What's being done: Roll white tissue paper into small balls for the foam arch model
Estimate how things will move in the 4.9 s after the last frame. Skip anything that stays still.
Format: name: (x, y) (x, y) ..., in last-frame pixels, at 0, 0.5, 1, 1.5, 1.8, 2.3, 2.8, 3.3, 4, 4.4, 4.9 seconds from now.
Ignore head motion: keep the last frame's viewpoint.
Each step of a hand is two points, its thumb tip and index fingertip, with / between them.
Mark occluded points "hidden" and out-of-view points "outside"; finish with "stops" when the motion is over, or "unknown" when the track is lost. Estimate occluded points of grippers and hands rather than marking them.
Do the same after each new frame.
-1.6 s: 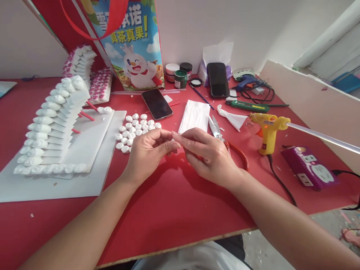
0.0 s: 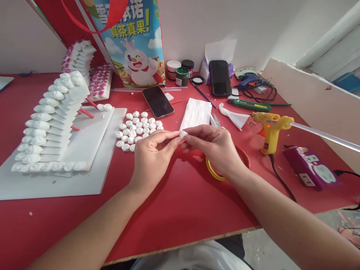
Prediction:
scissors with yellow and red handles: (221, 140) (221, 140) (221, 140) (221, 140) (221, 140) (221, 140) (228, 144) (249, 144) (207, 157) (206, 157) (210, 157)
left hand: (182, 137)/(184, 132) (182, 139)/(191, 136) (184, 142)/(193, 129) (187, 139)/(181, 135) (186, 137)/(180, 136) (184, 136)/(180, 128) (177, 133)/(177, 129) (180, 136)/(179, 132) (191, 142)/(185, 134) stops
right hand: (182, 136)/(183, 135) (181, 135)/(184, 137) (183, 137)/(185, 139) (200, 131)/(196, 132) (181, 143)/(187, 144) (214, 146)/(227, 147) (229, 159)/(235, 153) (229, 157)/(243, 141) (186, 182)/(204, 146) (187, 177)/(201, 147) (199, 166)/(203, 151)

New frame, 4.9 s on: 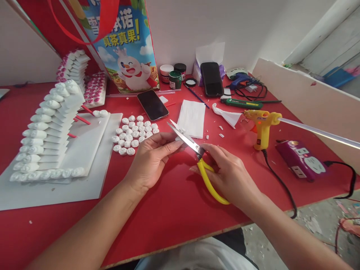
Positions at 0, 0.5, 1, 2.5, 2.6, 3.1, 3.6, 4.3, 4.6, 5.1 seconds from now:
scissors with yellow and red handles: (201, 154) (216, 145) (201, 154) (222, 152) (226, 149) (212, 159) (206, 160) (228, 147) (212, 156) (226, 140)
left hand: (183, 141)/(179, 136) (181, 142)/(181, 132) (182, 142)/(181, 137) (183, 146)/(184, 138) (181, 144)/(183, 136) (183, 144)/(184, 141) (184, 145)/(184, 143) (185, 147)/(183, 137) stops
right hand: (195, 164)/(198, 150) (199, 164)/(212, 142) (185, 183)/(199, 146) (207, 160)/(216, 153) (212, 157)/(220, 150) (195, 187)/(207, 151) (192, 182)/(203, 152) (211, 161)/(221, 146) (194, 175)/(209, 147) (223, 149)/(230, 147)

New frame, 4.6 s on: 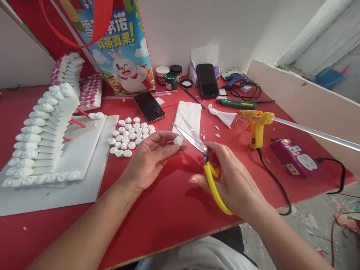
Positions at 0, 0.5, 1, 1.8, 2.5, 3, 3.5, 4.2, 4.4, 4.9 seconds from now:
small white tissue ball: (178, 140) (176, 143) (169, 140) (171, 139) (169, 137) (170, 138) (168, 139) (171, 138) (172, 138) (175, 140)
scissors with yellow and red handles: (207, 155) (222, 140) (212, 147) (212, 147) (212, 147) (212, 147) (212, 147) (212, 146) (213, 147) (201, 160)
left hand: (181, 144)/(177, 137) (180, 147)/(179, 137) (171, 141)/(173, 137) (174, 142)/(178, 135) (174, 140)/(171, 133) (175, 141)/(173, 132) (174, 142)/(171, 134) (175, 143)/(175, 131) (175, 143)/(173, 133) (179, 144)/(173, 136)
right hand: (190, 175)/(205, 147) (219, 148)/(226, 146) (183, 135)/(186, 146) (176, 141)/(178, 143) (206, 144)/(220, 155) (252, 142)/(264, 155) (249, 131)/(259, 140) (214, 163)/(221, 154) (219, 162)/(222, 154) (187, 183)/(204, 159)

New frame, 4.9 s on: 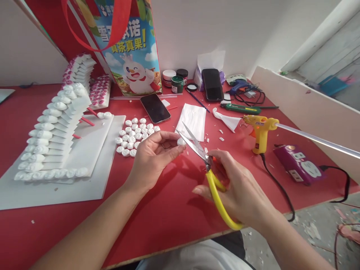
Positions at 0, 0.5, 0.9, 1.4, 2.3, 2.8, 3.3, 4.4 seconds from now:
small white tissue ball: (181, 142) (180, 142) (180, 141) (160, 131) (149, 149) (149, 149) (130, 122) (143, 148)
scissors with yellow and red handles: (208, 163) (204, 162) (206, 163) (231, 151) (230, 148) (224, 142) stops
left hand: (185, 146)/(179, 138) (184, 147)/(178, 137) (184, 146)/(178, 137) (167, 132)/(162, 127) (161, 150)/(165, 145) (151, 149)/(151, 152) (136, 125)/(132, 116) (144, 148)/(144, 149)
right hand: (192, 185)/(209, 162) (191, 179)/(204, 162) (198, 172)/(206, 163) (219, 157)/(227, 161) (229, 155)/(235, 159) (202, 144)/(213, 143) (184, 134)/(195, 142) (193, 126)/(197, 135)

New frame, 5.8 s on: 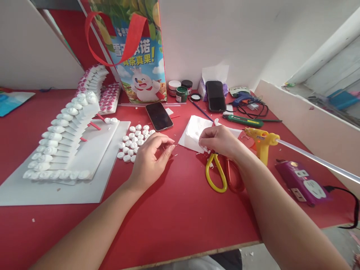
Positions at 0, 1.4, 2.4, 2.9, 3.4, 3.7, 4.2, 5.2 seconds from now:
single white tissue sheet: (197, 132) (217, 112) (182, 153) (189, 156) (187, 158) (190, 158) (189, 155) (197, 150)
left hand: (172, 144)/(174, 145) (175, 148)/(176, 145) (172, 140)/(172, 139) (165, 140)/(167, 134) (160, 135)/(169, 135) (172, 145)/(170, 143) (170, 144)/(172, 138) (173, 149)/(172, 150)
right hand: (202, 143)/(203, 146) (230, 114)/(228, 115) (179, 150)/(187, 145) (188, 141)/(183, 135) (193, 143)/(184, 147) (189, 142)/(183, 139) (186, 145)/(180, 140) (207, 135)/(202, 137)

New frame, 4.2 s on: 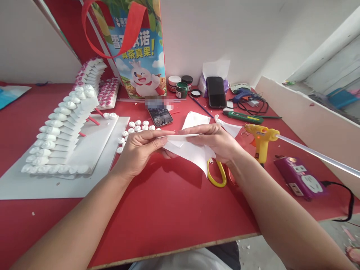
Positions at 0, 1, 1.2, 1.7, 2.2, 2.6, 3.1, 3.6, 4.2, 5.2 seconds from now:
single white tissue sheet: (190, 149) (197, 145) (197, 153) (183, 151) (182, 150) (191, 149) (175, 151) (177, 152) (175, 148) (176, 145)
left hand: (170, 139)/(172, 132) (173, 144)/(173, 145) (176, 148)/(175, 149) (176, 143)/(174, 145) (172, 143)/(171, 144) (166, 144)/(167, 148) (175, 149)/(172, 154) (173, 151)/(175, 159) (172, 144)/(177, 151) (173, 147)/(167, 157)
right hand: (187, 139)/(181, 134) (208, 130)/(203, 132) (195, 132)/(191, 126) (182, 148)/(174, 150) (186, 144)/(175, 144) (221, 124)/(207, 120) (174, 154)/(180, 162) (176, 154)/(186, 158) (180, 147)/(180, 155) (180, 148)/(185, 155)

